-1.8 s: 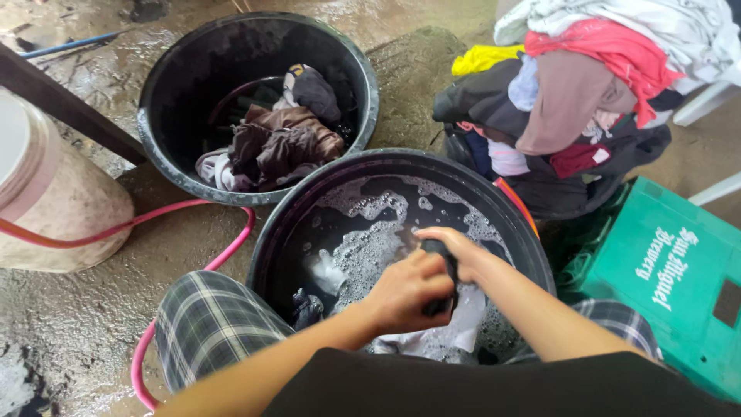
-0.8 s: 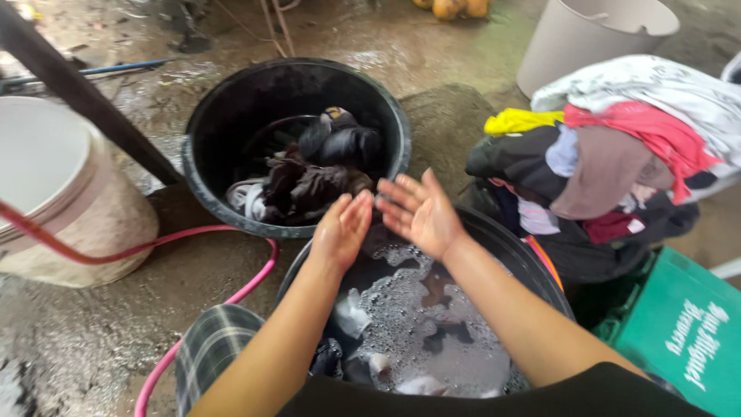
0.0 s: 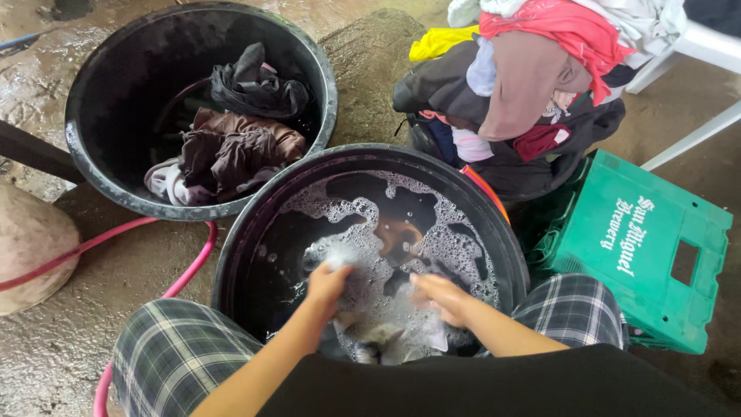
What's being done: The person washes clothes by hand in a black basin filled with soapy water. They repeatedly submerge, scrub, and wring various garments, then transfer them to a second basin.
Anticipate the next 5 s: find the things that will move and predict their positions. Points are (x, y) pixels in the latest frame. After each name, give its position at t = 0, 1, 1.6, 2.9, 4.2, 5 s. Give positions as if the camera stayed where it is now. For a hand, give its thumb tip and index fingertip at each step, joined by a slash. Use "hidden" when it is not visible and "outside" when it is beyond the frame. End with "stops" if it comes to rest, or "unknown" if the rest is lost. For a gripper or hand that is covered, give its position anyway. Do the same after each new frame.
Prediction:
grey garment with red-striped band: (339, 259) (379, 232) (372, 252) (380, 226) (393, 225) (388, 256)
left hand: (352, 268)/(350, 261) (330, 225)/(315, 213) (346, 273)/(337, 259) (355, 264)/(359, 231) (360, 218)/(353, 216) (373, 244)/(364, 241)
right hand: (412, 281)/(412, 280) (431, 200)/(431, 209) (397, 287)/(399, 271) (402, 255)/(400, 232) (423, 206)/(425, 213) (405, 286)/(404, 243)

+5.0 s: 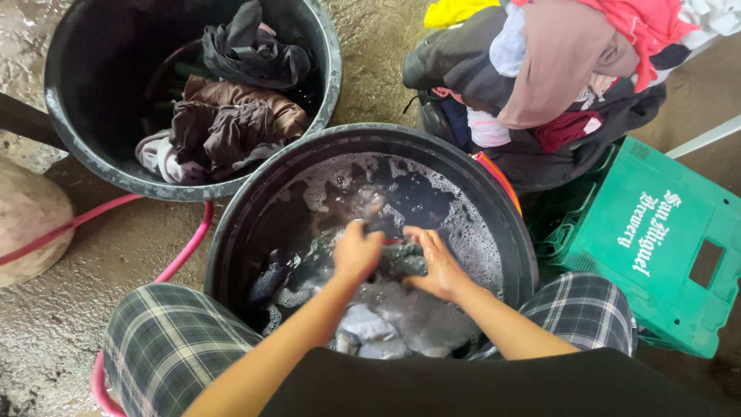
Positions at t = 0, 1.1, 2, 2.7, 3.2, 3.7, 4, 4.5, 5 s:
grey garment with red-striped band: (391, 253) (395, 243) (431, 207) (422, 253) (427, 181) (445, 254) (430, 288) (413, 291) (414, 293)
left hand: (376, 236)/(366, 230) (389, 227)/(414, 234) (403, 232)/(431, 222) (397, 222)/(462, 240) (472, 207)/(445, 200) (526, 377)/(529, 369) (475, 365)/(472, 357) (440, 336)/(440, 331) (436, 372)/(448, 369)
right hand: (408, 282)/(410, 236) (415, 296)/(389, 273) (522, 220)/(434, 214) (419, 246)/(406, 242) (440, 211)/(426, 196) (395, 280)/(360, 271) (387, 302)/(364, 282) (383, 286)/(368, 271) (382, 274)/(375, 265)

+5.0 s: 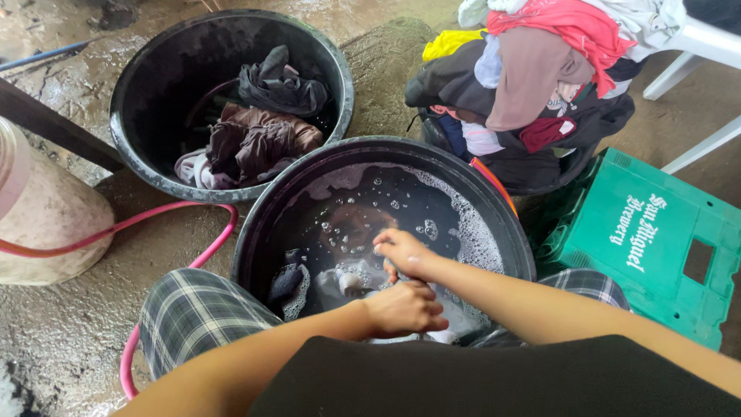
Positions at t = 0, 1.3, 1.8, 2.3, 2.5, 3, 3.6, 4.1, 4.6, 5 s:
grey garment with red-striped band: (410, 279) (262, 103) stops
dark navy garment: (288, 281) hidden hidden (394, 215) (393, 197) (387, 202) (430, 204) (406, 201) (383, 217) (384, 224)
left hand: (423, 324)/(433, 321) (307, 203)/(309, 203) (342, 246)/(319, 237) (461, 215)/(464, 214) (446, 218)/(440, 200) (361, 243)/(349, 208) (459, 210)/(457, 216) (397, 182)/(384, 185) (355, 253)/(353, 228) (377, 211)/(376, 214)
right hand: (377, 248)/(372, 244) (392, 193)/(393, 187) (391, 253)/(394, 258) (442, 221)/(422, 217) (434, 216)/(418, 212) (400, 265)/(401, 230) (443, 220)/(421, 223) (421, 203)/(407, 206) (406, 267)/(393, 246) (414, 219)/(395, 235)

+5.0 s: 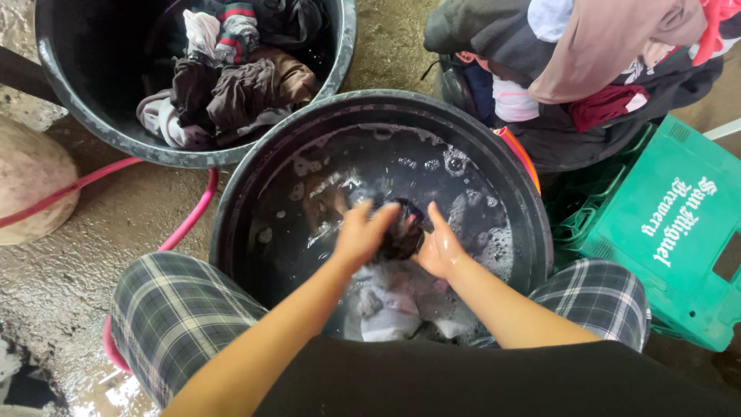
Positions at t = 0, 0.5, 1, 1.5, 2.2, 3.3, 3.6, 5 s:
dark navy garment: (401, 229) (440, 211) (398, 190) (395, 205) (430, 209) (415, 237) (443, 221) (445, 205)
left hand: (392, 209)/(390, 208) (466, 199)/(436, 202) (369, 222)/(364, 182) (367, 210)/(366, 211) (429, 188)/(408, 200) (416, 222)/(415, 205) (451, 220)/(456, 191) (409, 193)/(434, 198)
right hand: (434, 203)/(409, 220) (451, 190)/(429, 201) (406, 216)/(456, 182) (426, 201)/(412, 213) (450, 181)/(440, 189) (412, 267)/(428, 204) (445, 241)/(443, 208) (555, 194)/(450, 186)

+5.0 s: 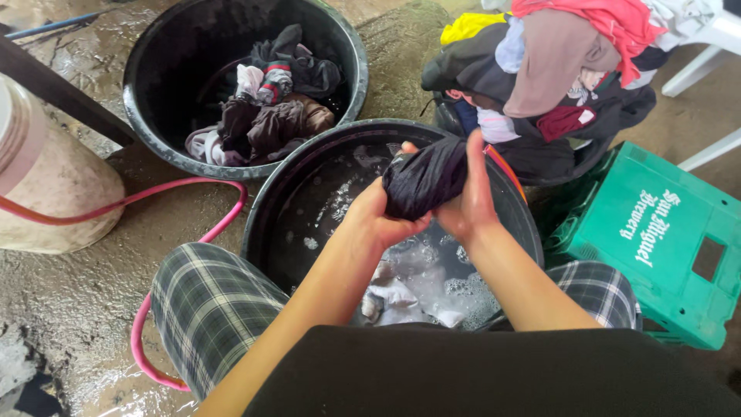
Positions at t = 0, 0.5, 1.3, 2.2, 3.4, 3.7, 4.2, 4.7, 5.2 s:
dark navy garment: (425, 177) (411, 205) (437, 149) (412, 252) (344, 164) (259, 71) hidden hidden hidden
small peach-orange cloth: hidden hidden hidden hidden hidden hidden (338, 210) (346, 218) (390, 194)
left hand: (399, 168)/(417, 171) (386, 167)/(436, 186) (462, 134)/(454, 133) (445, 280)/(440, 278) (302, 165)/(318, 164) (300, 153)/(310, 153) (334, 216)/(329, 213) (360, 239)/(351, 245) (414, 195)/(420, 196)
right hand: (481, 134)/(421, 141) (394, 198)/(390, 185) (435, 126)/(422, 127) (390, 231)/(383, 223) (385, 133)/(357, 157) (382, 125)/(367, 126) (414, 198)/(412, 200) (409, 198)/(403, 208) (430, 202)/(414, 207)

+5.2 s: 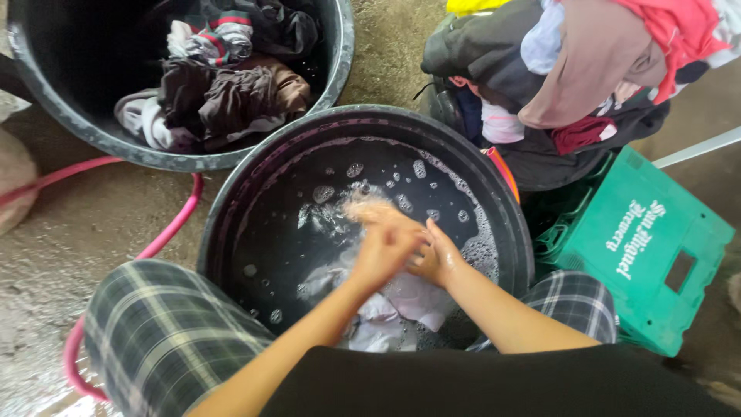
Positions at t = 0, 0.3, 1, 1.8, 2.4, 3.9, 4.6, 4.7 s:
small peach-orange cloth: (380, 217) (432, 254) (367, 238) (436, 256) (380, 251) (396, 278) (434, 277) (410, 272)
left hand: (417, 237)/(422, 235) (499, 294)/(479, 274) (343, 259)/(337, 234) (451, 256)/(444, 246) (368, 259)/(368, 254) (389, 272)/(384, 274) (382, 256)/(384, 259) (380, 249)/(395, 259)
right hand: (425, 223)/(404, 224) (440, 242)/(422, 240) (403, 272)/(407, 254) (410, 244)/(402, 248) (413, 251)/(396, 256) (415, 293)/(416, 250) (430, 289)/(435, 276) (425, 295)/(430, 283)

